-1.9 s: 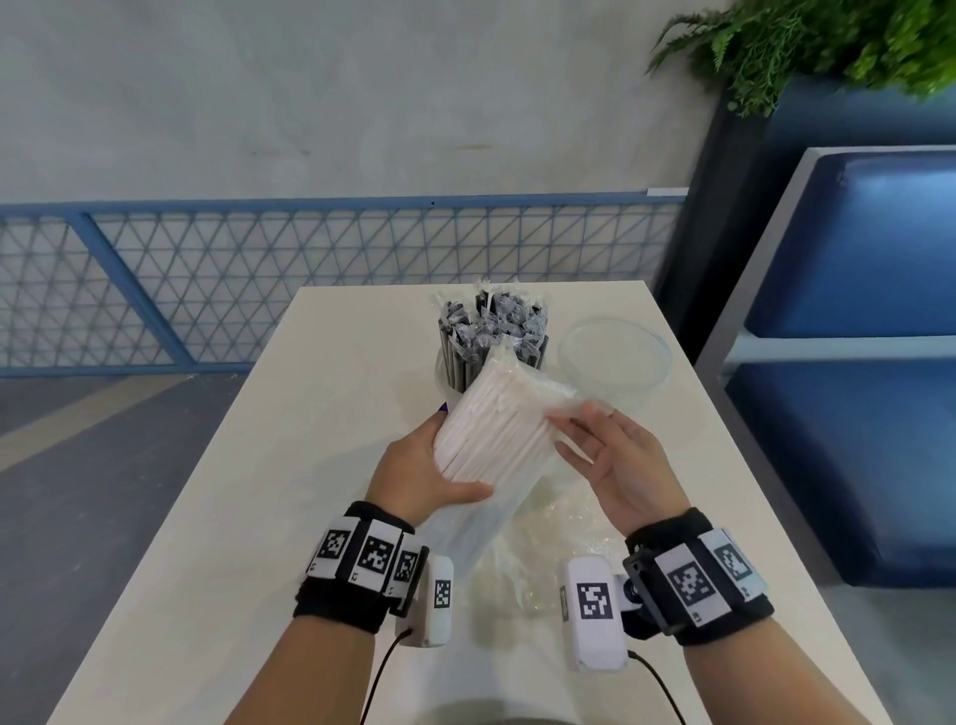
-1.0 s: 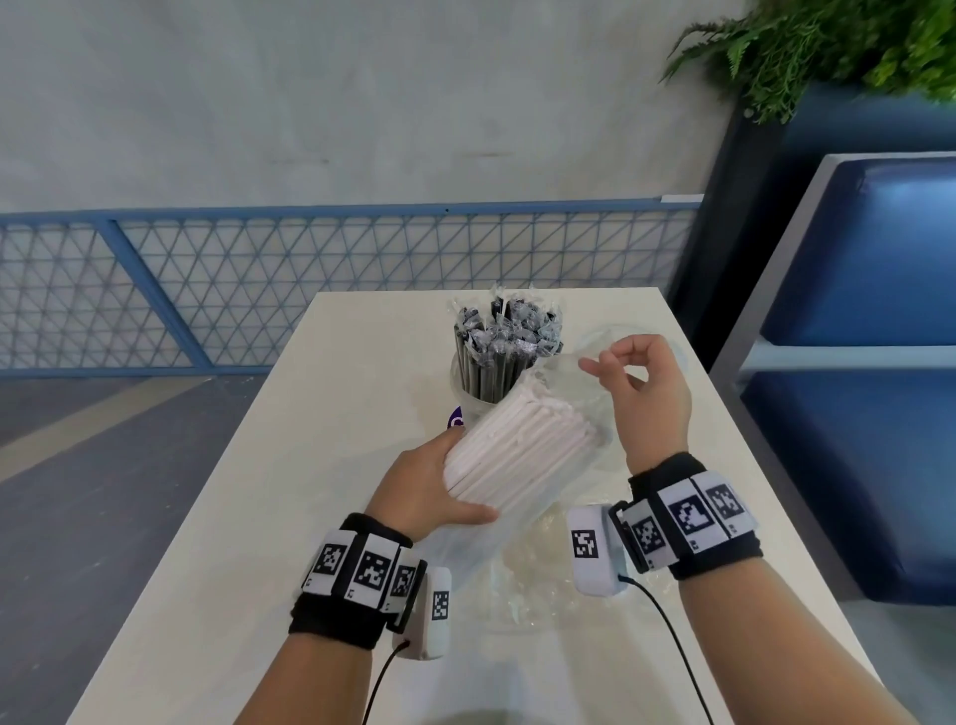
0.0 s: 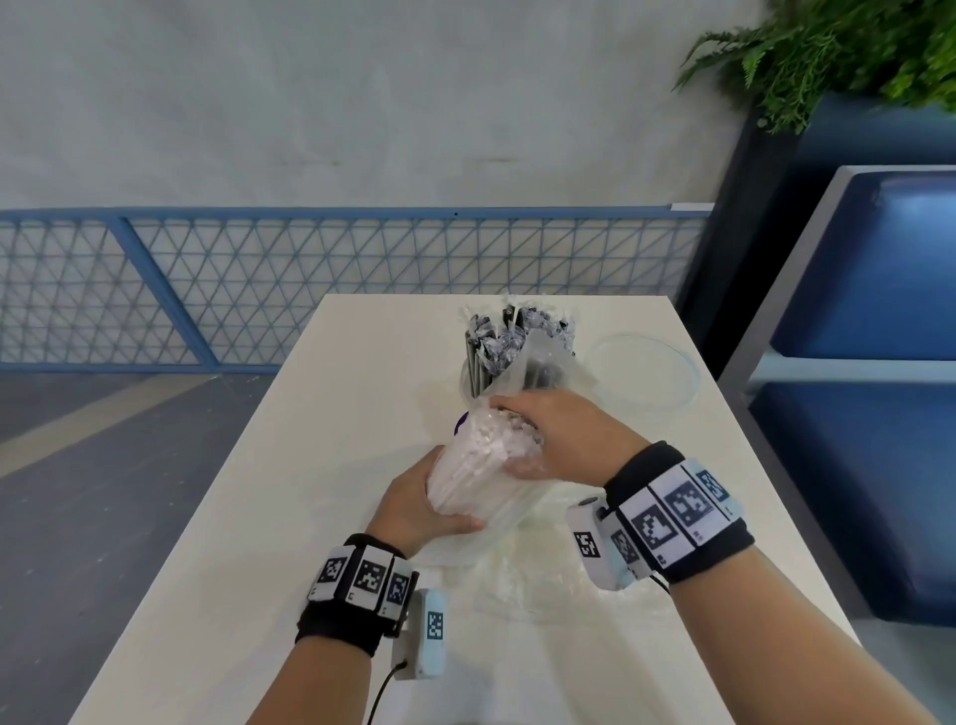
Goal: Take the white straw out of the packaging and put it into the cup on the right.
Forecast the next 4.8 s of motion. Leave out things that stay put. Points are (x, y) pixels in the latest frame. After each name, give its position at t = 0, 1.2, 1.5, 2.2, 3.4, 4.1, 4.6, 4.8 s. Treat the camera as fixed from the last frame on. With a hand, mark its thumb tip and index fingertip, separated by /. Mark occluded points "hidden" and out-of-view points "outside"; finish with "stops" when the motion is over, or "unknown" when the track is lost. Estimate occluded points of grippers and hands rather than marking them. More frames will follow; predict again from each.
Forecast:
clear plastic straw bag: (490, 471) (503, 451) (509, 457) (509, 467) (513, 465) (519, 467) stops
bunch of white wrapped straws: (508, 437) (531, 398) (556, 382) (579, 354) (730, 304) (806, 226) (740, 242) (678, 298)
left hand: (494, 528)/(476, 458) (520, 480)/(499, 431) (519, 482)/(499, 435) (516, 490)/(494, 441) (512, 468)/(494, 450) (512, 466)/(495, 447) (514, 466)/(496, 448) (516, 470)/(500, 453)
right hand: (499, 466)/(484, 406) (528, 371)/(544, 355) (578, 326)/(587, 317) (527, 373)/(544, 352) (680, 286)/(678, 288) (735, 235)/(751, 238) (673, 257)/(705, 251) (630, 314)/(655, 304)

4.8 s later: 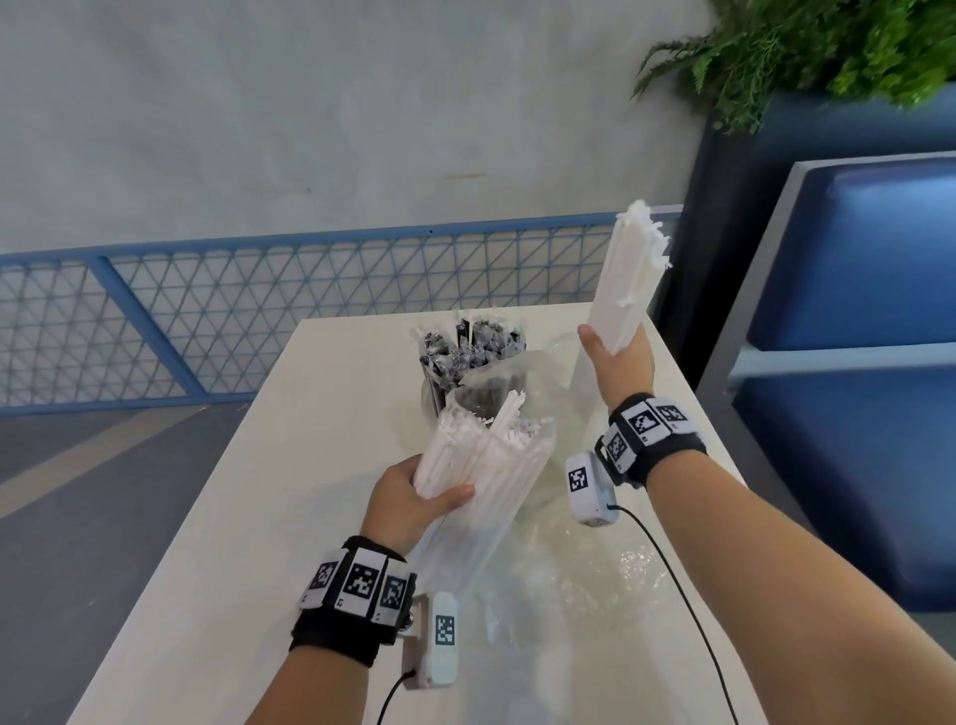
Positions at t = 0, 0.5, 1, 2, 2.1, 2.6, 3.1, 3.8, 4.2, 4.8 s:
clear plastic straw bag: (478, 487) (474, 482) (468, 484) (447, 499) (448, 498) (452, 493) (453, 488) (463, 481) stops
bunch of white wrapped straws: (620, 306) (574, 378) (550, 401) stops
bunch of white wrapped straws: hidden hidden hidden hidden hidden (438, 434) (443, 421) (477, 386) (469, 390) (494, 373)
left hand: (475, 488)/(458, 472) (466, 489)/(451, 474) (461, 492)/(445, 476) (469, 529)/(448, 484) (468, 525)/(447, 476) (459, 508)/(445, 475) (462, 502)/(445, 465) (463, 501)/(459, 465) (468, 495)/(454, 458) (475, 485)/(459, 442)
right hand: (581, 324)/(607, 313) (564, 366)/(606, 349) (566, 437)/(593, 386) (417, 472)/(403, 447) (421, 473)/(411, 458) (423, 438)/(435, 385) (429, 404)/(434, 395) (461, 351)/(462, 345) (437, 394)/(452, 367) (448, 412)/(463, 382)

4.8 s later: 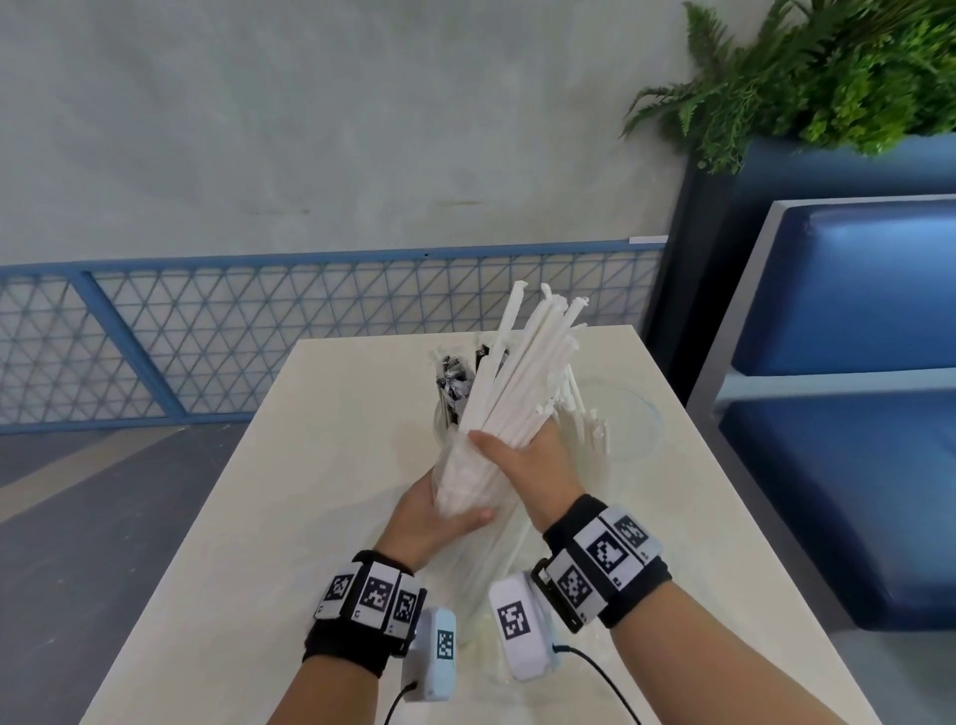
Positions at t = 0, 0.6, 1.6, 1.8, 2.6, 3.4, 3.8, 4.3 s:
clear plastic straw bag: (482, 508) (482, 519) (494, 516) (496, 516) (514, 495) (511, 493) (513, 494) (501, 494)
bunch of white wrapped straws: (515, 396) (544, 369) (575, 342) (589, 343) (793, 219) (610, 344) (607, 379) (598, 396)
left hand: (496, 507)/(478, 465) (453, 464)/(455, 493) (468, 448)/(478, 427) (470, 447)/(476, 433) (475, 440)/(476, 440) (481, 441)/(485, 433) (478, 438)/(488, 432) (463, 442)/(475, 441)
right hand: (472, 435)/(485, 405) (510, 370)/(505, 359) (510, 367)/(531, 349) (529, 367)/(543, 361) (746, 203)/(762, 197) (588, 357)/(604, 341) (591, 373)/(596, 350) (579, 394)/(604, 364)

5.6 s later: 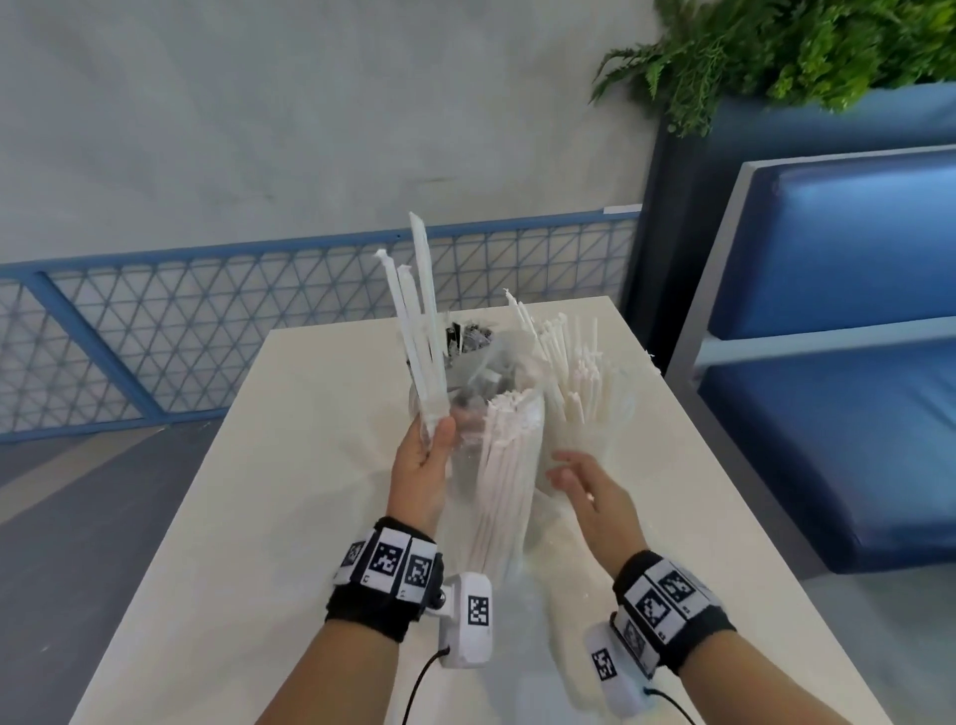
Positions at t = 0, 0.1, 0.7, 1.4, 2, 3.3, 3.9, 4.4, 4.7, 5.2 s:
clear plastic straw bag: (500, 456) (506, 460) (474, 466) (467, 483) (471, 484) (469, 494) (483, 486) (487, 473) (487, 468) (491, 462)
bunch of white wrapped straws: hidden hidden hidden hidden hidden (492, 454) (513, 425) (578, 377) (602, 367) (698, 288)
left hand: (451, 414)/(468, 403) (460, 416)/(464, 395) (492, 494)/(460, 431) (492, 497)/(461, 442) (490, 505)/(467, 434) (485, 508)/(462, 438) (495, 502)/(476, 436) (492, 498)/(475, 438) (494, 487)/(473, 431) (490, 476)/(471, 426)
right hand: (560, 472)/(549, 457) (562, 439)/(549, 416) (521, 424)/(522, 370) (479, 494)/(498, 491) (472, 483)/(507, 391) (466, 452)/(477, 432) (482, 445)/(494, 405) (564, 331)/(569, 329) (612, 307)/(622, 301) (689, 238)/(702, 228)

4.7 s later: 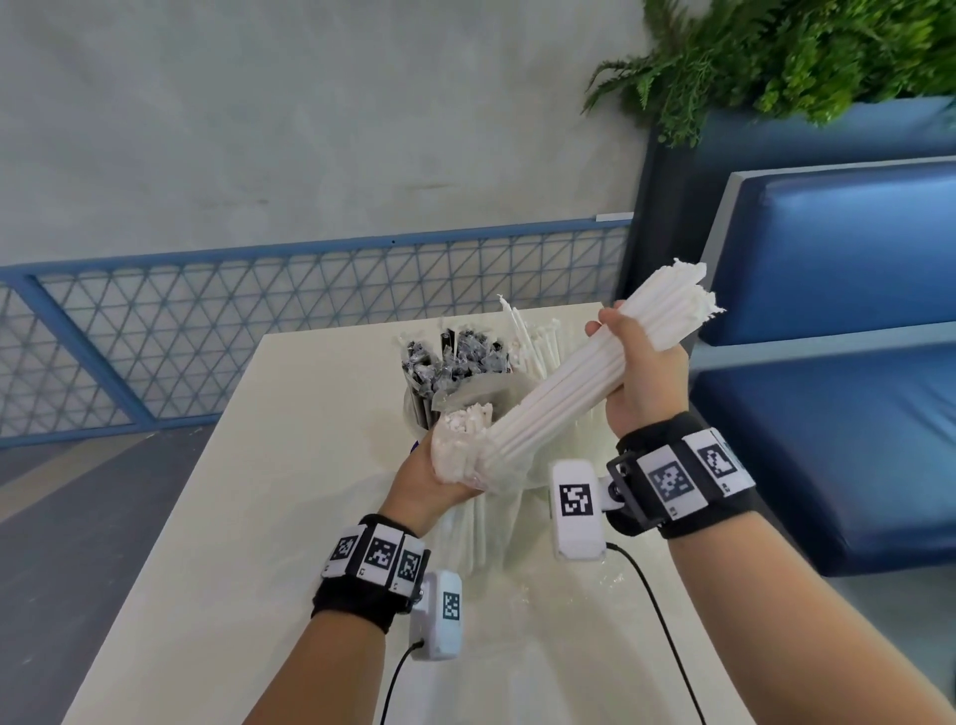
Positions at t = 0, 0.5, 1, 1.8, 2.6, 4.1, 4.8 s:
clear plastic straw bag: (481, 471) (485, 465) (484, 466) (475, 470) (464, 494) stops
bunch of white wrapped straws: (595, 371) (687, 295) (579, 344) hidden hidden hidden hidden
bunch of white wrapped straws: hidden hidden hidden hidden (478, 459) (533, 413) (579, 377)
left hand: (488, 491)/(467, 435) (484, 479)/(465, 430) (485, 479)/(462, 427) (479, 489)/(456, 433) (482, 505)/(469, 443) (474, 491)/(456, 452) (474, 479)/(458, 449)
right hand: (604, 313)/(613, 307) (678, 246)/(690, 236) (555, 343)/(566, 337) (512, 395)/(510, 380) (439, 483)/(456, 441) (513, 390)/(509, 394) (541, 367)/(538, 369)

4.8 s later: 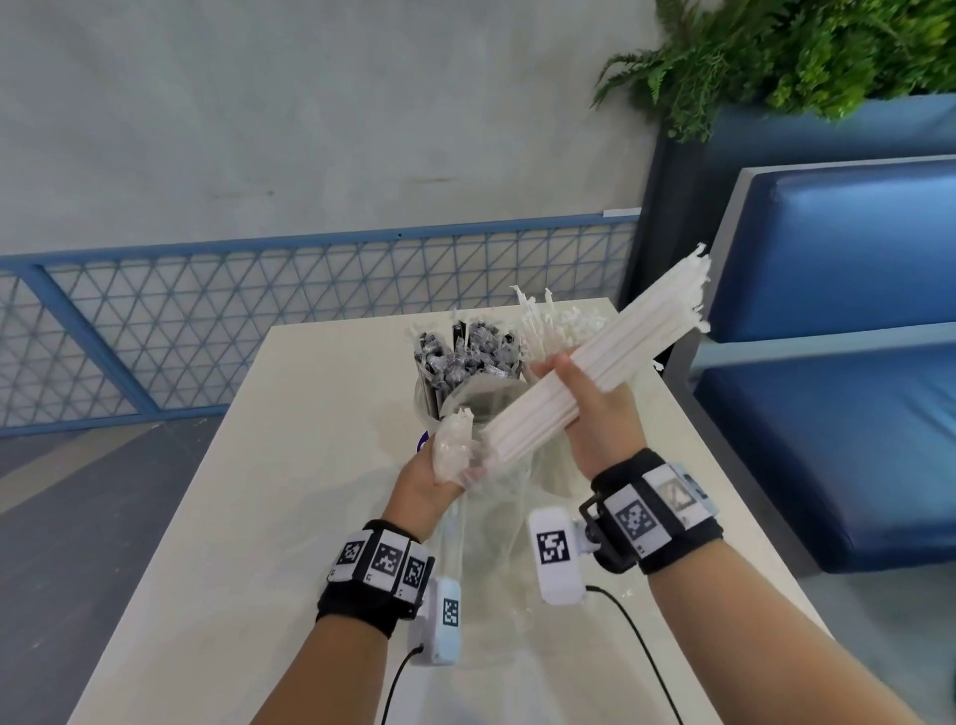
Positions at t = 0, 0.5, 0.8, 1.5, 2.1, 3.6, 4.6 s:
clear plastic straw bag: (481, 481) (479, 464) (480, 460) (478, 461) (493, 459) (475, 463) (493, 461)
bunch of white wrapped straws: (593, 369) (661, 264) (602, 309) (596, 326) hidden hidden hidden
bunch of white wrapped straws: (451, 463) (445, 464) (443, 464) (446, 465) (460, 462) (505, 414) (667, 259)
left hand: (486, 469)/(469, 440) (485, 463)/(469, 440) (479, 461)/(466, 439) (479, 463)/(466, 440) (496, 463)/(476, 437) (478, 503)/(480, 466) (476, 472)/(480, 459)
right hand: (555, 358)/(553, 360) (605, 281)/(610, 284) (583, 292)/(622, 240) (569, 322)/(592, 272) (594, 343)/(592, 324) (498, 404)/(493, 381) (655, 228)/(642, 249)

